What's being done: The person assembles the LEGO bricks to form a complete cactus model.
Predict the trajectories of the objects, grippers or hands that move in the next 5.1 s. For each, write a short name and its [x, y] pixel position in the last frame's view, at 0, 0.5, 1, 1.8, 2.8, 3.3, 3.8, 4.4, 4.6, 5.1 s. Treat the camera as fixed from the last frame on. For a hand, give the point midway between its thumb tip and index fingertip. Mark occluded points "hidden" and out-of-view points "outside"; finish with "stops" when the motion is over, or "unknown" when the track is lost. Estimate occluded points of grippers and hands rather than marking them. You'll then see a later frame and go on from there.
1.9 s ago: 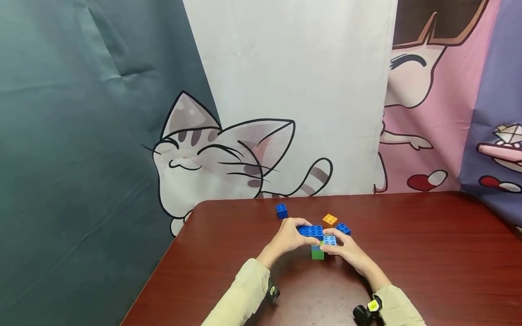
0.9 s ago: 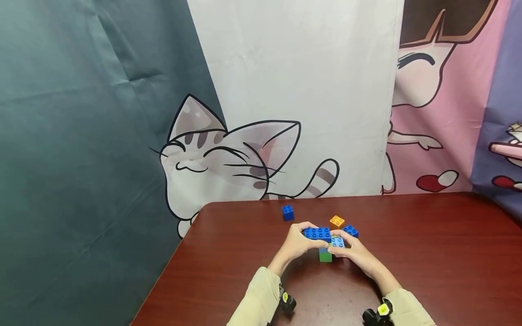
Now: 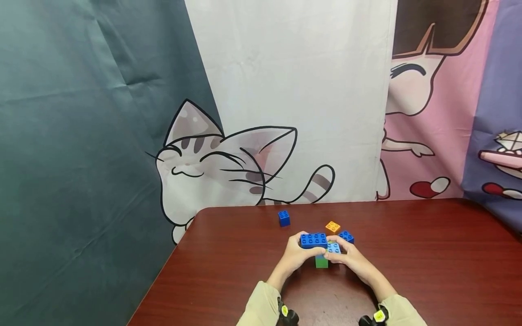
right hand: [324, 247] [325, 247] [325, 247] [329, 243] [342, 239] [356, 233] [351, 234] stops

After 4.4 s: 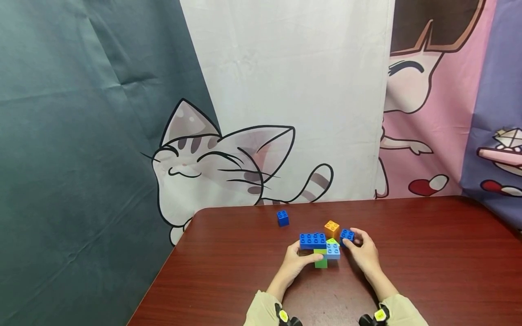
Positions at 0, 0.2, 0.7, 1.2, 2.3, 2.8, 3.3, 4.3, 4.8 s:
small blue square brick: [347, 236] [347, 237] [347, 237] [344, 232] [320, 217] [299, 222] [300, 225] [300, 230] [298, 231]
right hand: [350, 237] [350, 237] [350, 236] [349, 228] [326, 214] [303, 219] [303, 222] [301, 227] [300, 230]

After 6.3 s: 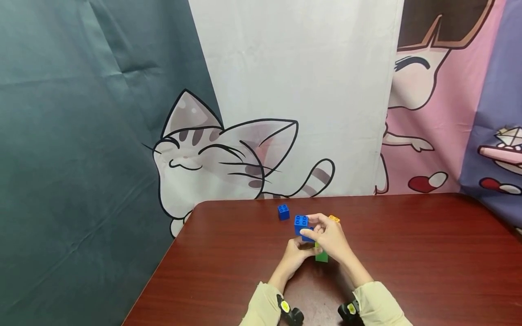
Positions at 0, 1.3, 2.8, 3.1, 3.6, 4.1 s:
right hand: [304, 226] [308, 224] [335, 241] stops

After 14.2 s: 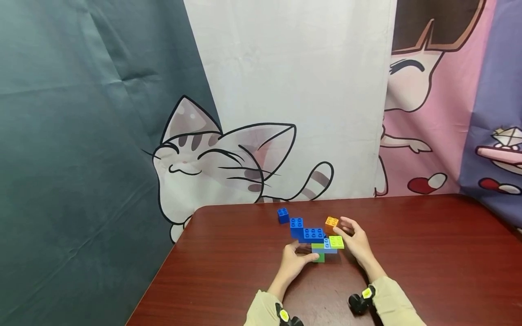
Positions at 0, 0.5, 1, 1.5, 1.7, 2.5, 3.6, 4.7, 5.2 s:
orange square brick: [331, 225] [331, 225] [332, 225] [333, 224] [334, 224] [333, 227] [327, 214] [316, 226] [316, 226]
right hand: [339, 224] [335, 223] [336, 223] [339, 222] [341, 222] [339, 224] [335, 211] [317, 221] [317, 222]

